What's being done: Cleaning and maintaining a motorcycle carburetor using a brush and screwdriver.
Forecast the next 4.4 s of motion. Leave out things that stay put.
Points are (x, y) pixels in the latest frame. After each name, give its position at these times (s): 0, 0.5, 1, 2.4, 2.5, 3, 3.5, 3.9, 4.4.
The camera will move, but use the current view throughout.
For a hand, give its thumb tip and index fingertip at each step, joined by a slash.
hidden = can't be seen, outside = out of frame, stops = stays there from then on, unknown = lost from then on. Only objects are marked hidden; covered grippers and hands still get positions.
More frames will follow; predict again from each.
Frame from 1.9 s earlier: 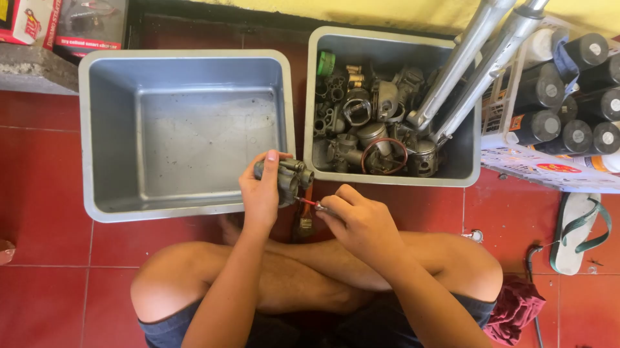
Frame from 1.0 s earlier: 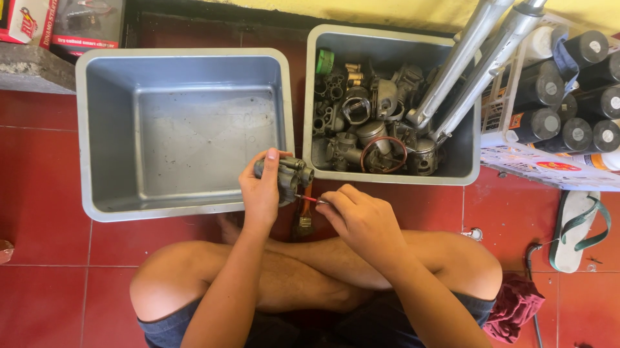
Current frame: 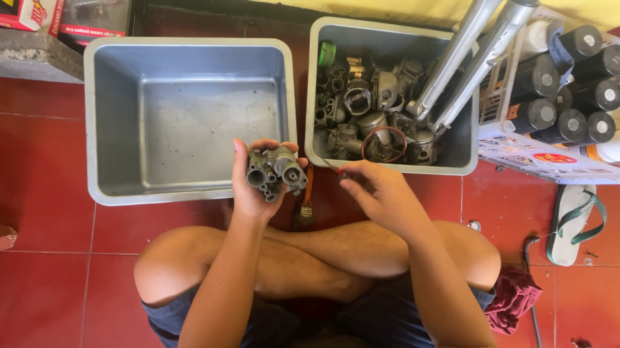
grey metal carburetor body: (275, 172) (264, 195) (284, 192) (300, 200) (304, 203) (303, 208) stops
small red-shafted screwdriver: (341, 172) (321, 188) (323, 174) hidden hidden hidden hidden hidden hidden
orange-handled paintbrush: (307, 196) (307, 196) (308, 193) (338, 218) (330, 217) (333, 202) (337, 182) (341, 182) (355, 162)
left hand: (231, 141)/(270, 145) (210, 174)/(260, 168) (247, 168)/(286, 161) (297, 176)/(314, 162) (298, 179)/(314, 166) (280, 171)/(315, 177) (286, 171)/(322, 181) (273, 169)/(318, 181) (272, 166)/(316, 176)
right hand: (346, 186)/(343, 173) (331, 193)/(334, 190) (308, 202)/(317, 208) (326, 224)/(308, 224) (327, 233)/(302, 229) (307, 238)/(311, 225) (315, 207)/(319, 210) (313, 215)/(317, 206) (341, 195)/(347, 192)

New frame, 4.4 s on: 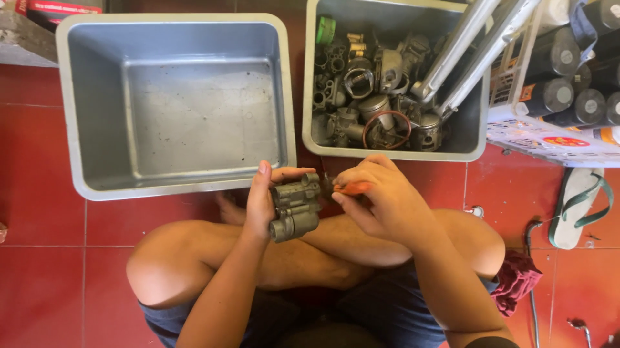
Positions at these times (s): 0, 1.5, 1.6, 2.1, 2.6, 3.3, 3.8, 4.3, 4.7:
grey metal carburetor body: (295, 207) (299, 201) (295, 198) (299, 205) (298, 202) (298, 186) (295, 185) (294, 203) (292, 207)
orange-handled paintbrush: (350, 189) (355, 182) (342, 230) (351, 202) (319, 269) (372, 153) (369, 159) (333, 271) (333, 274)
left hand: (262, 162)/(311, 170) (256, 170)/(303, 159) (272, 181)/(302, 164) (277, 191)/(305, 171) (276, 192)/(302, 166) (262, 177)/(291, 158) (267, 164)/(283, 151) (268, 174)/(305, 174) (266, 171)/(309, 183)
right hand: (336, 194)/(343, 192) (327, 185)/(341, 172) (305, 216)/(316, 218) (331, 203)/(330, 206) (293, 244)/(301, 240) (349, 167)/(354, 156) (346, 168)/(348, 161) (299, 253)/(302, 244) (313, 239)/(310, 228)

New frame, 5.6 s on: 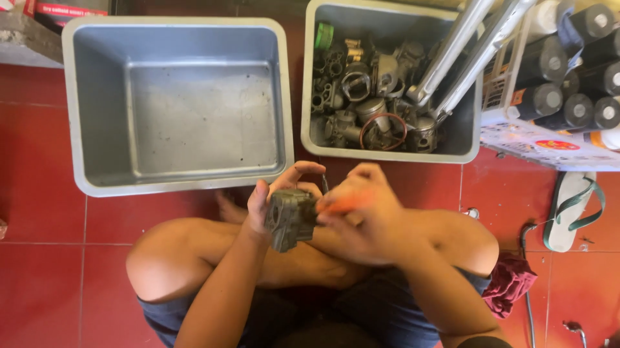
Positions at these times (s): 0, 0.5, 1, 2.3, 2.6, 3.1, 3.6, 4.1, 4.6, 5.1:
grey metal carburetor body: (291, 218) (290, 225) (286, 232) (290, 241) (288, 225) (291, 213) (286, 190) (287, 195) (287, 203) (291, 212)
orange-handled paintbrush: (340, 205) (358, 187) (337, 181) (344, 194) (363, 183) (356, 211) (364, 172) (352, 176) (333, 185) (327, 189)
left hand: (258, 177)/(318, 171) (245, 182)/(324, 165) (242, 223)/(314, 163) (261, 256)/(332, 166) (239, 212)/(322, 164) (254, 190)/(313, 169) (246, 160)/(284, 165) (268, 187)/(282, 171) (287, 214)/(289, 187) (297, 239)/(293, 209)
right hand: (308, 225)/(315, 211) (328, 209)/(334, 193) (330, 204)/(348, 200) (322, 223)/(326, 206) (332, 209)/(336, 193) (311, 214)/(317, 204) (324, 184)/(330, 168) (332, 187)/(329, 186) (315, 185)/(315, 189) (316, 195)/(316, 208)

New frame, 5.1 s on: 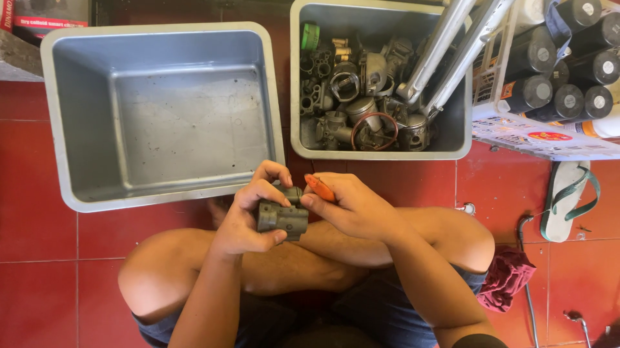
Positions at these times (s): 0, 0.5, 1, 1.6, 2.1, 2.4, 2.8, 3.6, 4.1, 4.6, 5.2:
grey metal carburetor body: (284, 214) (285, 211) (290, 206) (289, 223) (262, 194) (267, 190) (275, 187) (285, 188) (284, 190) (282, 192) (282, 195)
orange-handled paintbrush: (319, 189) (325, 186) (381, 163) (355, 168) (342, 225) (342, 213) (340, 233) (352, 163) (350, 165) (340, 183) (342, 179)
left hand: (291, 240)/(285, 210) (297, 230)/(289, 202) (266, 179)/(286, 178) (262, 200)/(282, 201) (236, 176)/(259, 166) (243, 177)/(269, 158) (245, 175)/(257, 168) (256, 179)/(261, 173) (260, 177)/(266, 172) (261, 177)/(267, 172) (243, 176)/(266, 176)
right hand: (308, 195)/(309, 208) (308, 191)/(310, 201) (357, 169)/(341, 168) (318, 168)/(319, 182) (296, 229)/(307, 223) (305, 203)/(311, 192) (294, 217)/(302, 211) (316, 157)/(323, 177) (307, 169)/(317, 186) (305, 178)/(313, 197) (306, 179)/(317, 196)

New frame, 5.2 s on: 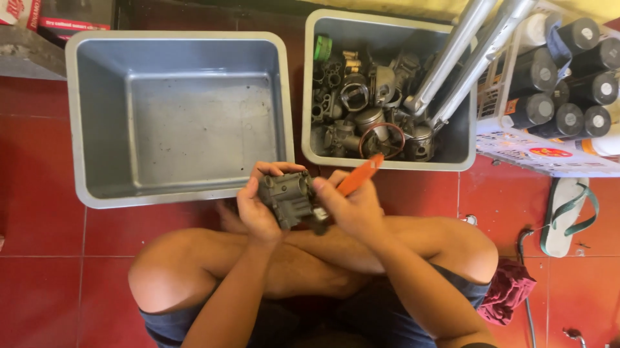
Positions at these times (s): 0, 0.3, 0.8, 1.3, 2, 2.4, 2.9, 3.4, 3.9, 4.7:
grey metal carburetor body: (289, 198) (289, 197) (291, 196) (293, 208) (302, 216) (301, 220) (295, 215) (294, 213) (292, 210) (295, 206)
orange-handled paintbrush: (349, 185) (352, 183) (343, 195) (397, 164) (382, 217) (395, 203) (361, 242) (357, 194) (354, 184) (360, 172)
left hand: (252, 179)/(274, 180) (254, 177)/(278, 179) (253, 172)/(282, 176) (263, 191)/(275, 187) (283, 196)/(290, 192) (283, 200)/(292, 197) (282, 194)/(296, 192) (284, 190)/(290, 193) (287, 184)/(288, 193) (288, 177)/(292, 186)
right hand: (313, 184)/(324, 201) (317, 182)/(328, 201) (311, 189)/(323, 210) (393, 149)/(378, 164) (333, 194)/(349, 197) (355, 178)/(366, 202) (322, 215)/(332, 217) (322, 188)/(333, 208) (319, 178)/(332, 198) (329, 165)/(342, 187)

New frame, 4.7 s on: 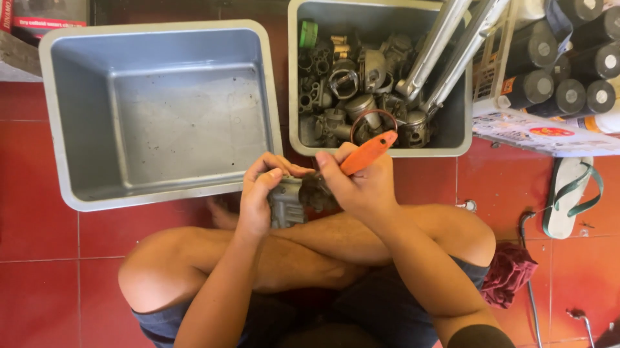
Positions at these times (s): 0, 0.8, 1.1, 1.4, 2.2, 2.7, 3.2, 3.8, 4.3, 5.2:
grey metal carburetor body: (288, 201) (286, 196) (281, 198) (298, 186) (290, 187) (292, 186) (295, 186) (294, 185) (288, 184) (300, 189)
orange-handled paintbrush: (352, 164) (348, 159) (386, 151) (330, 168) (346, 176) (338, 197) (341, 199) (333, 204) (400, 161) (360, 164)
left hand: (279, 171)/(284, 180) (270, 169)/(276, 176) (249, 171)/(265, 173) (275, 157)/(279, 144) (270, 159)/(274, 178) (271, 166)/(278, 167) (272, 168)/(280, 166) (268, 167)/(277, 166) (253, 156)/(274, 164) (278, 173)/(286, 170)
right hand: (319, 158)/(334, 180) (308, 167)/(320, 187) (387, 130)/(367, 152) (340, 145)/(308, 157) (307, 176)/(322, 187) (307, 188)/(315, 203) (309, 186)/(318, 208) (298, 191)/(309, 213) (382, 145)/(382, 167) (323, 164)/(330, 181)

